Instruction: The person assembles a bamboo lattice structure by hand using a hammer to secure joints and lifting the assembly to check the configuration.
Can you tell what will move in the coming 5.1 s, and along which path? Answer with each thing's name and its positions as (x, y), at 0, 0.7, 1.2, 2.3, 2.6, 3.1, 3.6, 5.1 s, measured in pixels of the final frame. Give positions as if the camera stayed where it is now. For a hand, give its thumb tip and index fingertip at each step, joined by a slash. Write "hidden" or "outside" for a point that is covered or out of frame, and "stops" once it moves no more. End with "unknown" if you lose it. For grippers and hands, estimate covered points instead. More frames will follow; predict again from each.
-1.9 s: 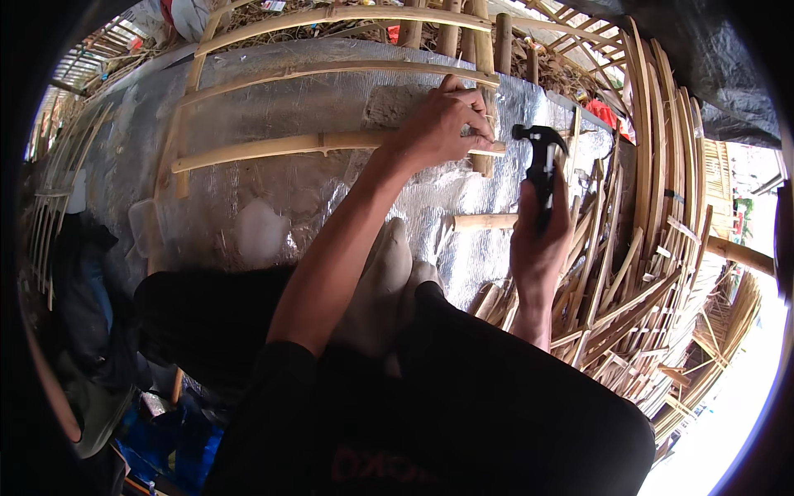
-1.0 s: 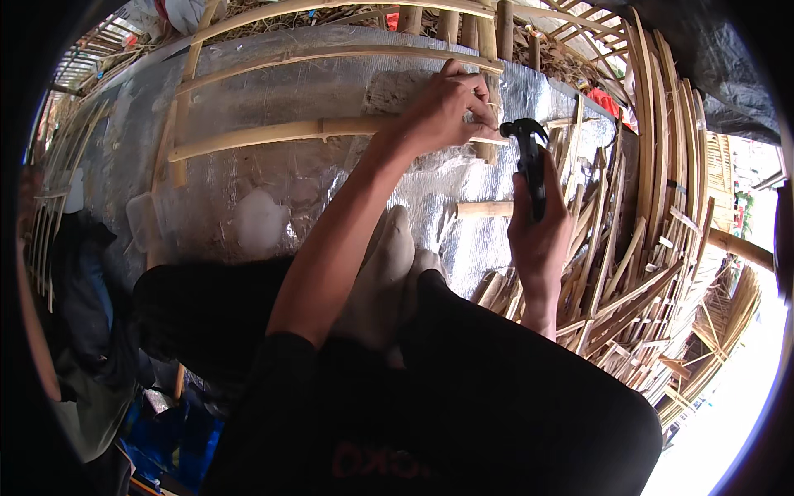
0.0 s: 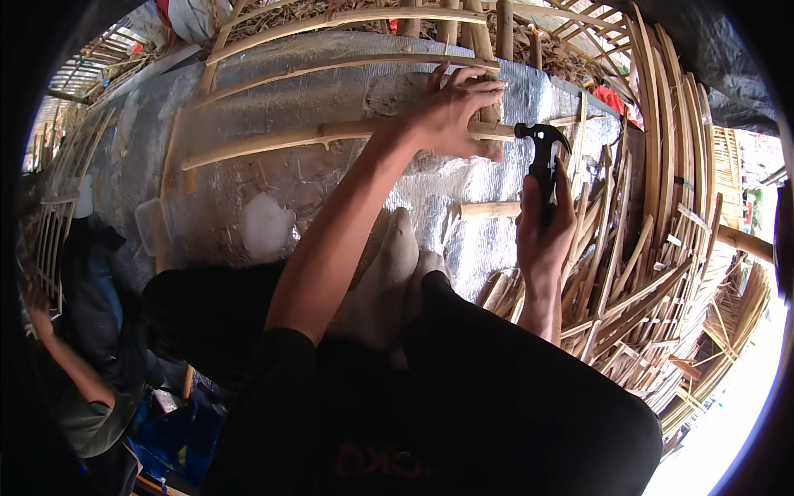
black claw hammer: (543, 164) (522, 144) (517, 144) (550, 145) (545, 143) (584, 136) (523, 158) (552, 145)
bamboo lattice frame: (347, 20) (350, 12) (351, 6) (336, 30) (313, 53) (284, 70) (244, 78) (254, 73)
left hand: (497, 166)/(498, 88) (479, 159)/(496, 96) (470, 143)/(488, 99) (460, 148)/(495, 103) (465, 147)/(483, 118) (463, 143)/(472, 119) (465, 149)/(480, 128) (471, 149)/(485, 120)
right hand: (528, 179)/(549, 160) (505, 139)/(509, 139) (499, 140)/(506, 140) (531, 156)/(541, 146) (530, 167)/(553, 138) (567, 160)/(586, 136) (531, 170)/(545, 153) (560, 163)/(557, 176)

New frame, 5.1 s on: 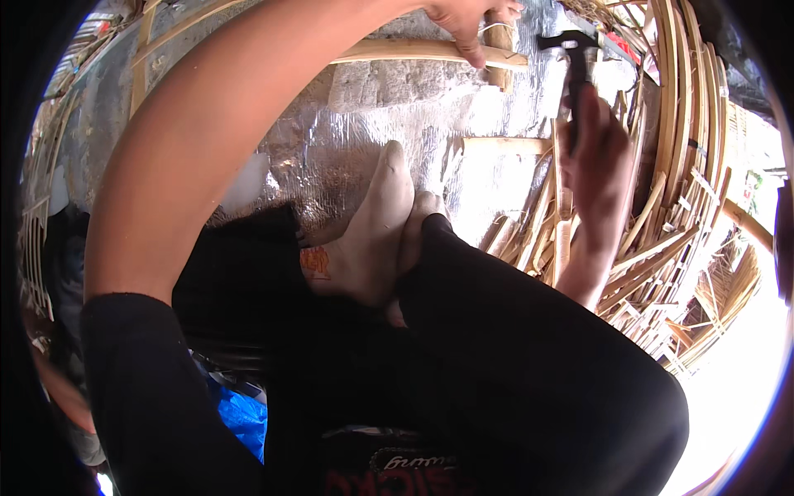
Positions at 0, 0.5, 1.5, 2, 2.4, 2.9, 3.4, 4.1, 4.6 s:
black claw hammer: (576, 77) (673, 63) (642, 53) (566, 83) (646, 64) (654, 84) (615, 87) (540, 89) (605, 114)
bamboo lattice frame: (205, 12) (188, 24) (197, 19) (227, 1) (207, 15) outside (244, 2) outside outside
left hand: (474, 74)/(490, 43) (466, 63)/(493, 36) (466, 64)/(493, 20) (469, 62)/(479, 29) (466, 64)/(494, 26) (457, 56)/(491, 21) (463, 58)/(479, 26) (470, 72)/(512, 17) (465, 69)/(506, 18)
right hand: (587, 98)/(578, 114) (650, 80)/(620, 98) (615, 70)/(600, 84) (566, 87)/(564, 106) (600, 79)/(589, 104) (532, 87)/(539, 116) (596, 102)/(583, 113) (570, 109)/(554, 120) (565, 111)/(557, 117)

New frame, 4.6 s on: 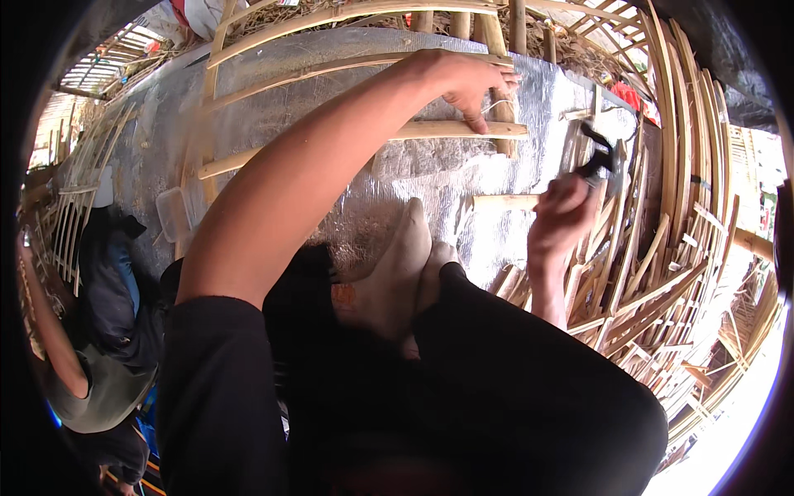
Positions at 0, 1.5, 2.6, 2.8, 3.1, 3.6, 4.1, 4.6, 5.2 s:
black claw hammer: (593, 167) (534, 226) (542, 273) (542, 267) (515, 256) (513, 253) (512, 253) (513, 253) (519, 252)
bamboo lattice frame: (347, 20) outside (481, 57) (485, 64) (492, 71) (483, 64) (477, 61) (472, 64) (480, 64)
left hand: (481, 138)/(515, 90) (423, 133)/(443, 15) (404, 174)/(394, 74) (419, 174)/(422, 131) (361, 244)/(371, 255) (326, 74)/(309, 127) (332, 92)/(312, 152) (331, 157)/(324, 207) (337, 146)/(327, 197)
right hand: (557, 169)/(554, 175) (543, 227)/(518, 244) (561, 265)/(541, 271) (550, 265)/(530, 273) (518, 254)/(507, 267) (509, 255)/(499, 266) (507, 254)/(500, 262) stops

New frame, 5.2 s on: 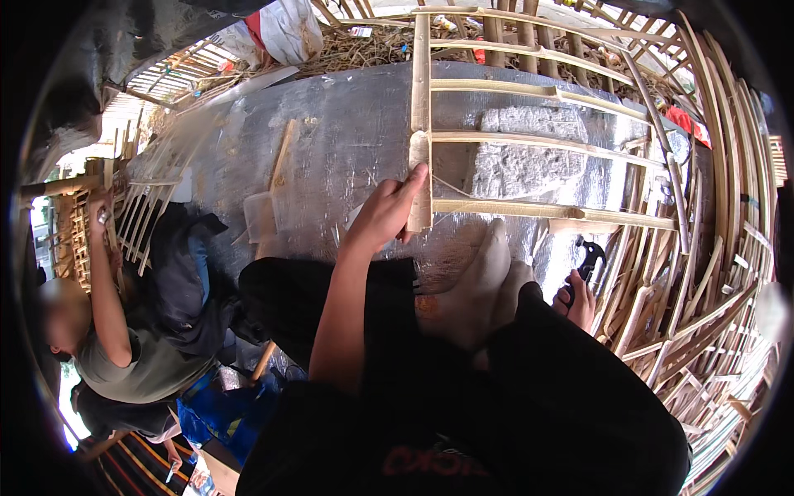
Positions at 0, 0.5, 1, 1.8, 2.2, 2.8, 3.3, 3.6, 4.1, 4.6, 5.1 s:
black claw hammer: (583, 272) (611, 235) (630, 202) (643, 174) (641, 173) (641, 137) (588, 192) (612, 183) (578, 195) (620, 189) (581, 184)
bamboo lattice frame: (546, 95) (544, 89) (529, 86) (514, 74) (514, 70) (475, 44) (410, 46) (401, 81) (418, 88) (405, 61) (379, 48)
left hand: (426, 167)/(414, 213) (430, 185)/(415, 232) (470, 213)/(471, 252) (375, 94)/(426, 108) (364, 62)/(391, 79) (238, 124)/(299, 125) (235, 190)/(305, 156) (228, 201)/(303, 169) (238, 191)/(313, 164) (240, 196)/(307, 162) (249, 197)/(306, 161)
right hand: (576, 272)/(569, 278) (615, 216)/(608, 204) (629, 184)/(621, 177) (630, 158)/(625, 154) (632, 160)/(626, 155) (623, 126)/(614, 130) (589, 198)/(583, 223) (607, 198)/(601, 214) (589, 206)/(589, 216) (599, 200)/(595, 220) (574, 192)/(574, 209)

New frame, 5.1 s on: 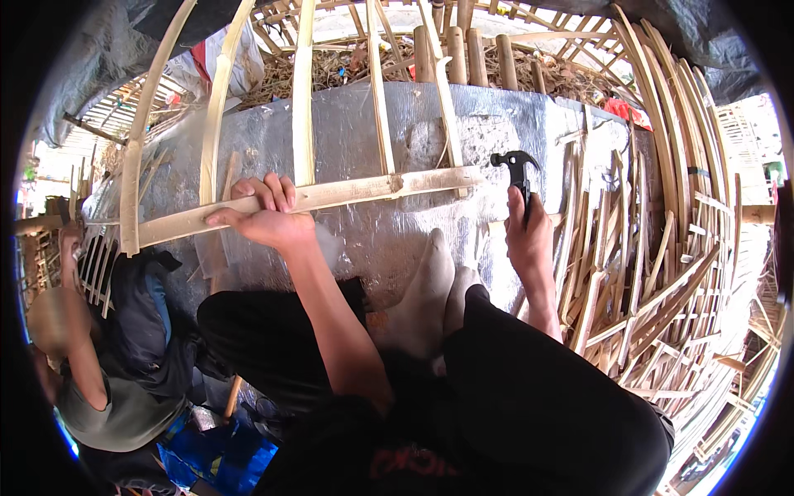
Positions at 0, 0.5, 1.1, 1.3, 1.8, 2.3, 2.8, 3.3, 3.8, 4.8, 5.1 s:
black claw hammer: (519, 184) (553, 193) (562, 217) (534, 214) (529, 176) (531, 155) (575, 124) (517, 193) (564, 158) (553, 198) (558, 224)
bamboo lattice frame: (303, 77) (315, 74) (432, 74) (426, 76) (407, 89) (398, 103) (400, 125) (413, 121) (397, 131) (405, 100) (402, 85)
left hand: (201, 227)/(250, 189) (216, 226)/(261, 193) (318, 176)/(374, 163) (304, 174)/(362, 161) (307, 188)/(357, 174) (308, 188)/(358, 171) (310, 190)/(359, 173) (317, 184)/(365, 167) (307, 187)/(357, 172) (305, 176)/(356, 164) (310, 173)/(358, 160)
right hand: (512, 192)/(516, 209) (554, 199)/(536, 220) (561, 224)/(544, 239) (531, 221)/(526, 239) (526, 192)/(533, 205) (533, 166)/(538, 194) (566, 138)/(561, 162) (534, 188)/(542, 206) (565, 181)/(562, 192) (549, 202)/(543, 225) (567, 223)/(549, 246)

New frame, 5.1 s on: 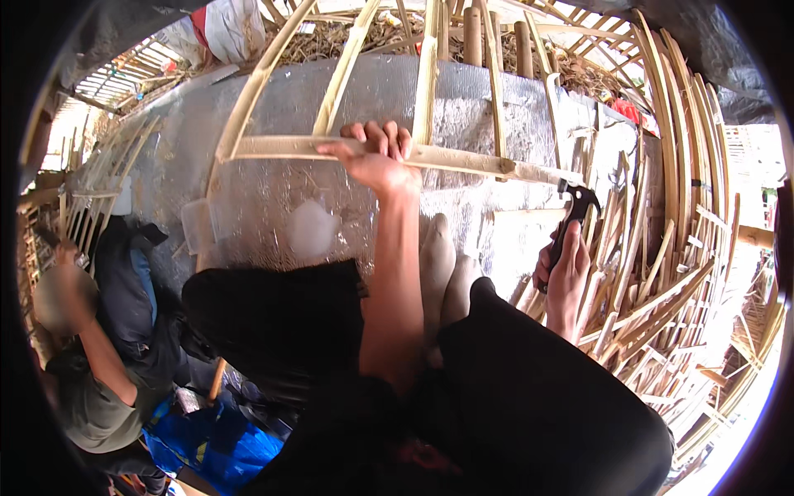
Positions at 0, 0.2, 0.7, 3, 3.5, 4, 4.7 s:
black claw hammer: (571, 223) (576, 223) (560, 215) (558, 190) (589, 210) (545, 175) (499, 202)
bamboo lattice frame: (427, 60) (444, 62) (424, 68) (431, 51) (425, 45) (424, 37) (420, 49)
left hand: (317, 144)/(371, 134) (337, 145)/(392, 135) (360, 132)/(375, 133) (255, 70)/(295, 101) (249, 117)/(287, 128) (243, 137)/(276, 142) (251, 138)/(281, 144)
right hand: (580, 223)/(559, 244) (583, 225)/(559, 244) (550, 207)/(537, 226) (551, 172)/(543, 169) (567, 202)/(562, 219) (537, 194)/(549, 174) (495, 221)/(516, 196)

